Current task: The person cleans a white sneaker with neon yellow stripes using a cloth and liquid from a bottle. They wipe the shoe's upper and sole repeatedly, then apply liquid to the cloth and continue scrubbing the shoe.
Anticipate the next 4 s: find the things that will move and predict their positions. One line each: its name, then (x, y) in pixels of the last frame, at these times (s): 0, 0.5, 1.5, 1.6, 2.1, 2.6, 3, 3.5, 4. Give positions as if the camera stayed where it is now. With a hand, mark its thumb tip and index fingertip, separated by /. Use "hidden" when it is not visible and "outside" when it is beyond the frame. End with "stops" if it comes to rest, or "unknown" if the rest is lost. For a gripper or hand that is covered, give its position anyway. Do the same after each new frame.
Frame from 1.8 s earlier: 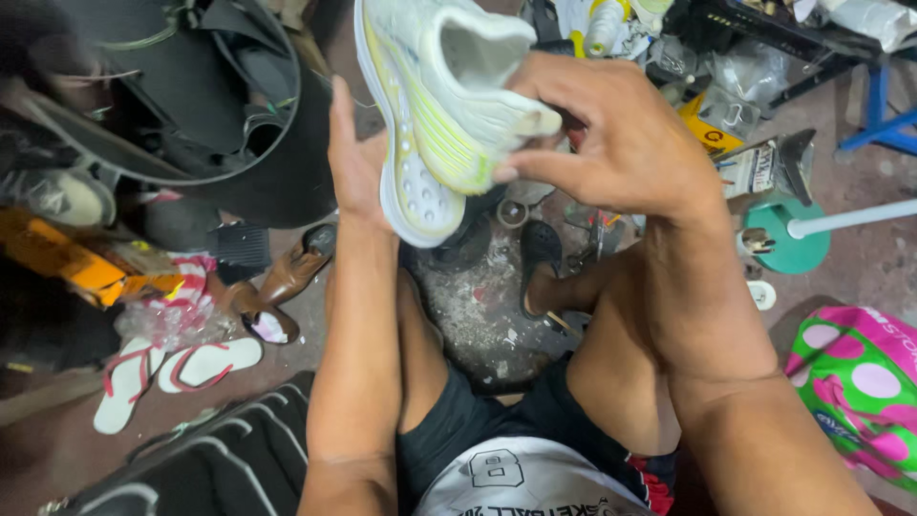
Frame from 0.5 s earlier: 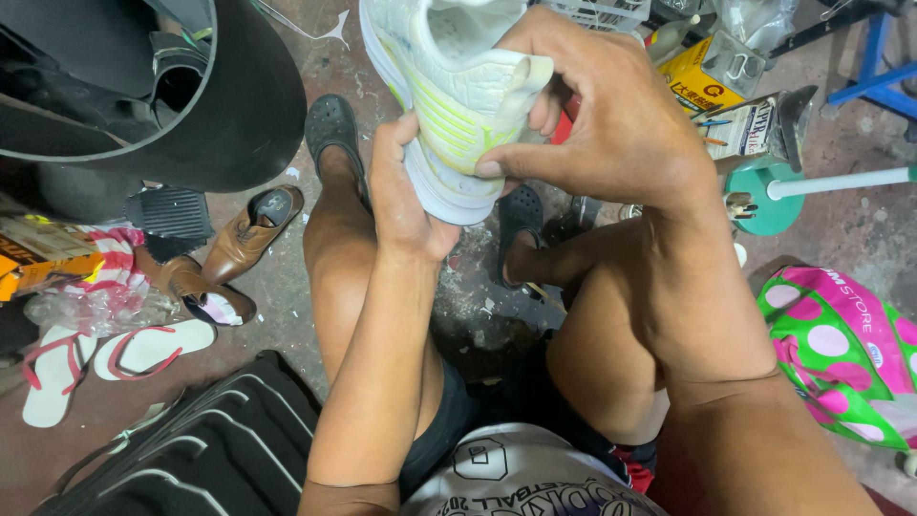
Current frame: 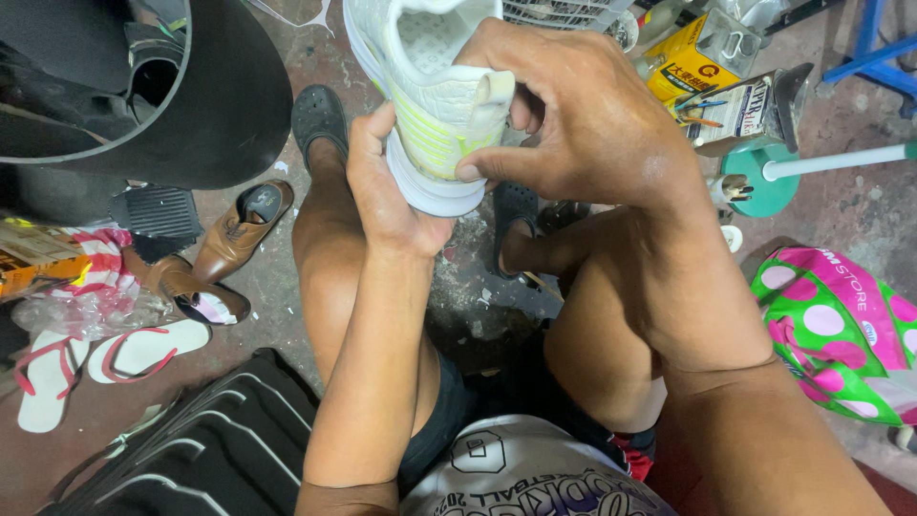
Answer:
left hand: (382, 103)/(447, 78) (380, 107)/(441, 82) (376, 98)/(452, 73) (374, 98)/(451, 75) (370, 99)/(447, 69) (386, 96)/(465, 85) (346, 102)/(439, 72) (368, 97)/(444, 74) (380, 103)/(426, 73)
right hand: (477, 176)/(468, 76) (476, 174)/(467, 91) (484, 118)/(514, 76) (485, 133)/(480, 51) (460, 143)/(459, 75) (465, 80)/(509, 76) (452, 116)/(466, 63) (455, 138)/(449, 64) unknown

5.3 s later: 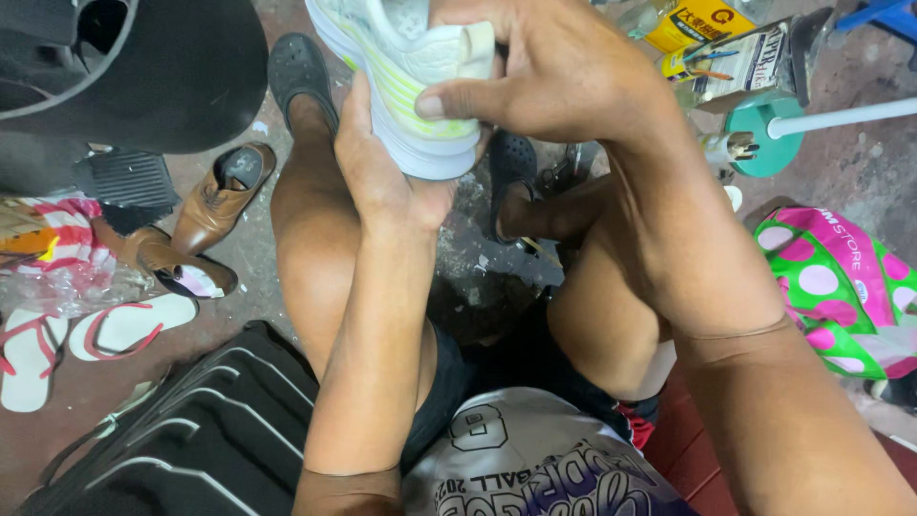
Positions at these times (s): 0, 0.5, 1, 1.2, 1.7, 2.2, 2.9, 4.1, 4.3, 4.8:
white sneaker with neon yellow stripes: (408, 69) (421, 70) (416, 64) (426, 73) (431, 73) (398, 63) (421, 20) outside outside outside
left hand: (354, 72)/(410, 32) (357, 71)/(422, 39) (350, 67)/(414, 29) (337, 73)/(428, 37) (341, 65)/(438, 38) (321, 89)/(434, 16) (285, 79)/(330, 81) (423, 66)/(409, 133) (451, 73)/(427, 141) (441, 71)/(437, 80)
right hand: (425, 108)/(412, 70) (418, 86)/(418, 45) (426, 92)/(446, 49) (432, 98)/(414, 52) (415, 83)/(418, 46) outside outside outside outside outside

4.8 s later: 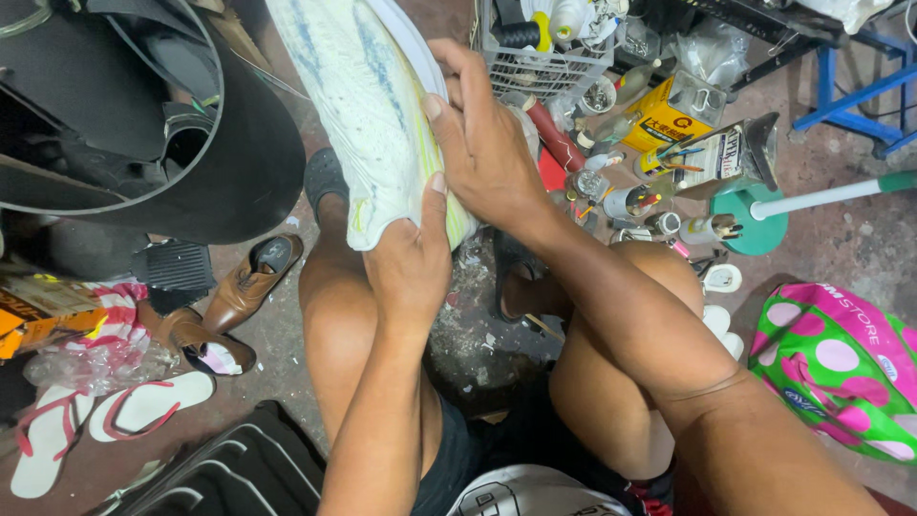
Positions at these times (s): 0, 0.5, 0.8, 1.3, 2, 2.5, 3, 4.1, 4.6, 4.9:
white sneaker with neon yellow stripes: (370, 115) (376, 123) (375, 128) (378, 130) (363, 136) (355, 140) (365, 146) (375, 140) (390, 141) (390, 148)
left hand: (439, 183)/(436, 188) (431, 172)/(425, 171) (417, 168)/(414, 165) (428, 172)/(421, 162) (395, 163)/(411, 190) (404, 170)/(404, 169) (409, 170)/(413, 217) (429, 194)/(420, 191) (438, 222)/(442, 239) (444, 242)/(447, 249)
right hand: (435, 104)/(440, 53) (422, 110)/(419, 71) (411, 133)/(407, 96) (450, 123)/(425, 53) (418, 170)/(411, 91) (436, 158)/(425, 88) (427, 162)/(411, 96) (437, 157)/(428, 86) (422, 147)/(426, 88) (420, 150)/(412, 100)

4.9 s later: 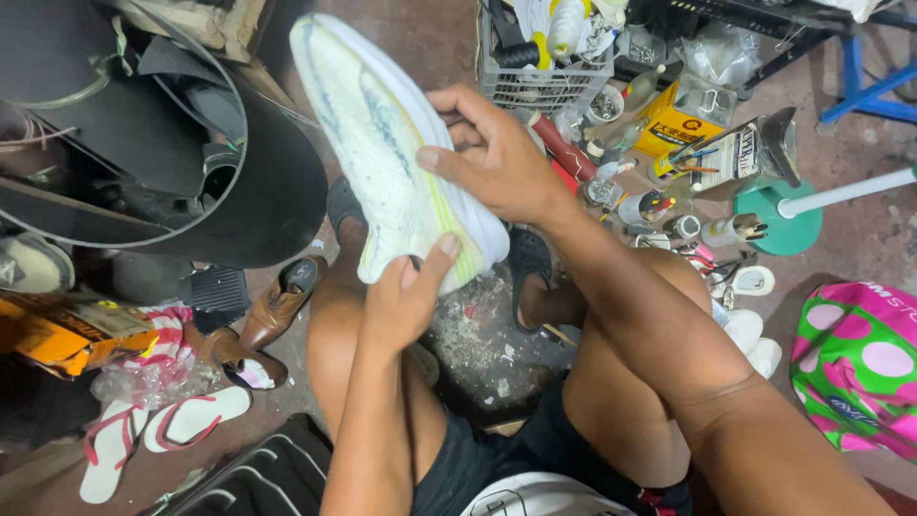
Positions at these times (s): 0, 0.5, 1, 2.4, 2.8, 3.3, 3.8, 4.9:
white sneaker with neon yellow stripes: (394, 158) (370, 236) (302, 288) (310, 374) (312, 373) (306, 373) (314, 371) (339, 372)
left hand: (451, 246)/(458, 251) (378, 354)/(375, 367) (243, 372)/(105, 348) (301, 333)/(140, 327) (339, 341)/(142, 322) (335, 344)/(160, 310) (336, 340)/(170, 305) (349, 335)/(209, 285)
right hand: (419, 160)/(412, 110) (405, 222)/(387, 183) (364, 282)/(334, 237) (348, 364)/(304, 314) (362, 348)/(299, 302) (350, 365)/(277, 293) (341, 334)/(299, 285) (347, 334)/(311, 287)

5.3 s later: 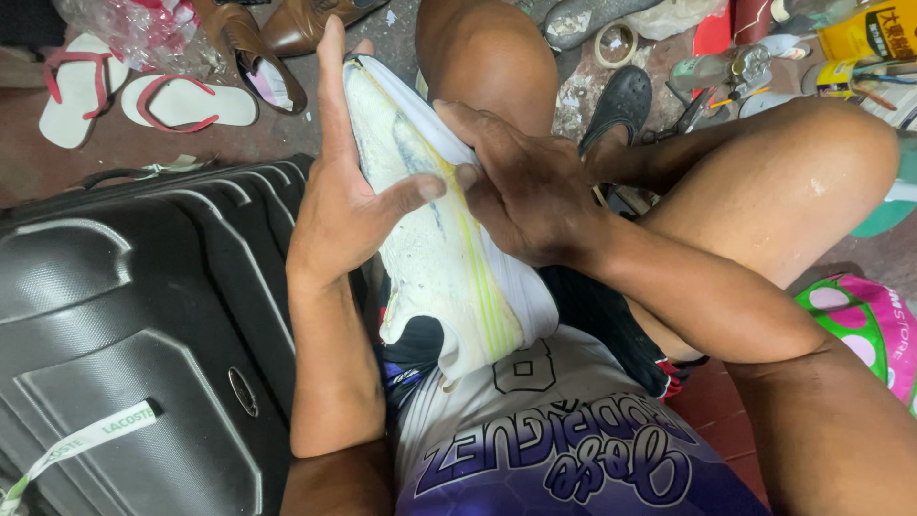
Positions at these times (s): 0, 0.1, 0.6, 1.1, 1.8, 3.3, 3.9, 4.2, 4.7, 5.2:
white sneaker with neon yellow stripes: (441, 226) (443, 227) (441, 229) (441, 219) (435, 262) (441, 264) (454, 281) stops
left hand: (440, 200)/(325, 37) (437, 204)/(329, 35) (472, 209)/(327, 54) (423, 222)/(324, 22) (433, 221)/(349, 94) (451, 211)/(388, 131) (446, 222)/(418, 150) (449, 221)/(423, 156) (450, 209)/(416, 163) (440, 225)/(418, 180)
right hand: (465, 171)/(458, 110) (468, 170)/(460, 108) (457, 182)/(459, 111) (461, 183)/(439, 107) (457, 228)/(452, 181) (457, 173)/(453, 162) (453, 179)/(451, 171) (458, 177)/(454, 171) (445, 183)/(455, 178) (461, 200)/(460, 195)

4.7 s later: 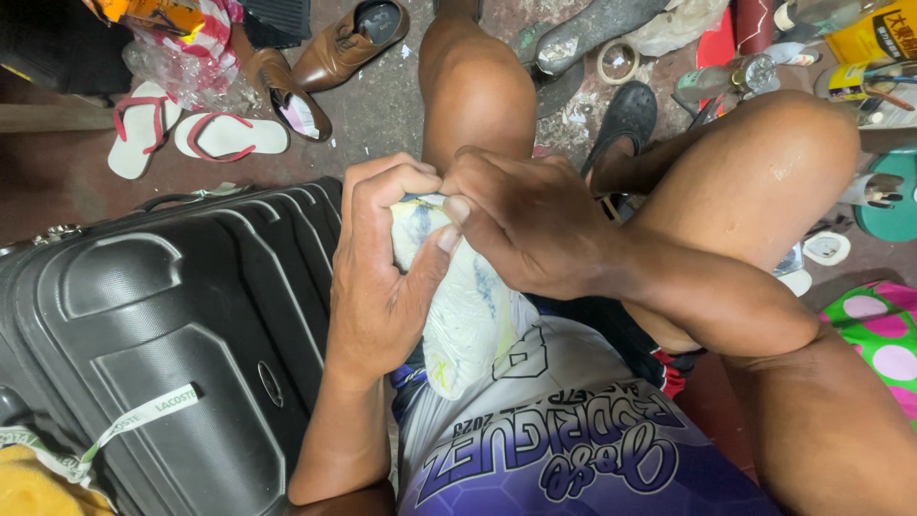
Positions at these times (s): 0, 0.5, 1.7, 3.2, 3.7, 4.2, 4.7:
white sneaker with neon yellow stripes: (461, 294) (459, 290) (465, 294) (472, 302) (471, 310) (470, 300) (467, 279)
left hand: (457, 227)/(425, 187) (447, 242)/(427, 203) (466, 242)/(444, 186) (460, 251)/(434, 220) (461, 254)/(438, 221) (461, 243)/(438, 210) (431, 229)/(416, 159)
right hand: (452, 204)/(461, 199) (466, 219)/(467, 214) (483, 221)/(484, 198) (473, 287)/(463, 212) (470, 269)/(467, 223) (475, 256)/(474, 203) (467, 238)/(465, 172)

